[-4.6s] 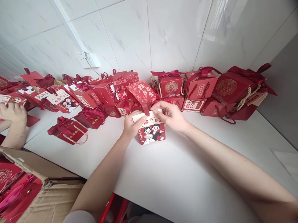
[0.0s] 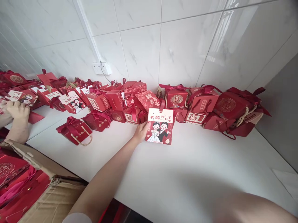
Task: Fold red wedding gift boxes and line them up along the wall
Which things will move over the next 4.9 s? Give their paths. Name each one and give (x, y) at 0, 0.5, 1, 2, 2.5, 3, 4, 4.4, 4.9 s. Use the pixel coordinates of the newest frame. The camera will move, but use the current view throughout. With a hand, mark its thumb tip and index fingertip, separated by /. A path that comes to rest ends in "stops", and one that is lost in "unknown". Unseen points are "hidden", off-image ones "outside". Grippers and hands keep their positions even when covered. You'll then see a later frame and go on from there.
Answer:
red gift box with bride in white and groom: (159, 128) (143, 115) (149, 123) (148, 120) (150, 122) (145, 122) (159, 136) stops

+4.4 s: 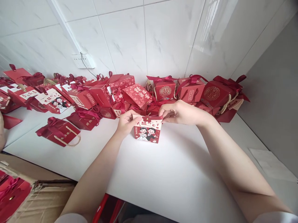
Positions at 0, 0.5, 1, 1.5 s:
red gift box with bride in white and groom: (148, 129) (147, 130) (148, 130) (156, 120)
left hand: (142, 118)/(138, 119) (142, 117)/(137, 119) (146, 121)/(142, 121) (152, 132)/(149, 117)
right hand: (163, 121)/(162, 120) (164, 119)/(163, 120) (158, 121)/(156, 116) (161, 113)/(174, 118)

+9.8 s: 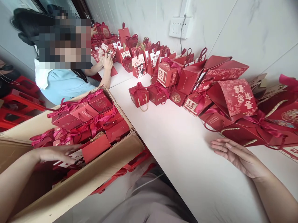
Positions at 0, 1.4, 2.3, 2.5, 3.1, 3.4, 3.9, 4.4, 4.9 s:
red gift box with bride in white and groom: hidden (129, 107) (79, 134) (81, 136) (87, 134) (92, 131) stops
right hand: (226, 143)/(218, 139) (144, 108)/(144, 100) unknown

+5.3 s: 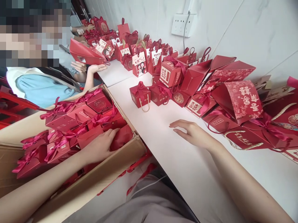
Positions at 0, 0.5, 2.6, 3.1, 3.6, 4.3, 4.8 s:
red gift box with traditional cartoon couple: hidden hidden outside hidden hidden (250, 158) (241, 133)
left hand: (121, 149)/(119, 130) (115, 128)/(115, 131) (221, 113)/(224, 95) (220, 113)/(225, 95) (259, 131)/(262, 117) (259, 147)/(249, 138) (241, 112)/(228, 119)

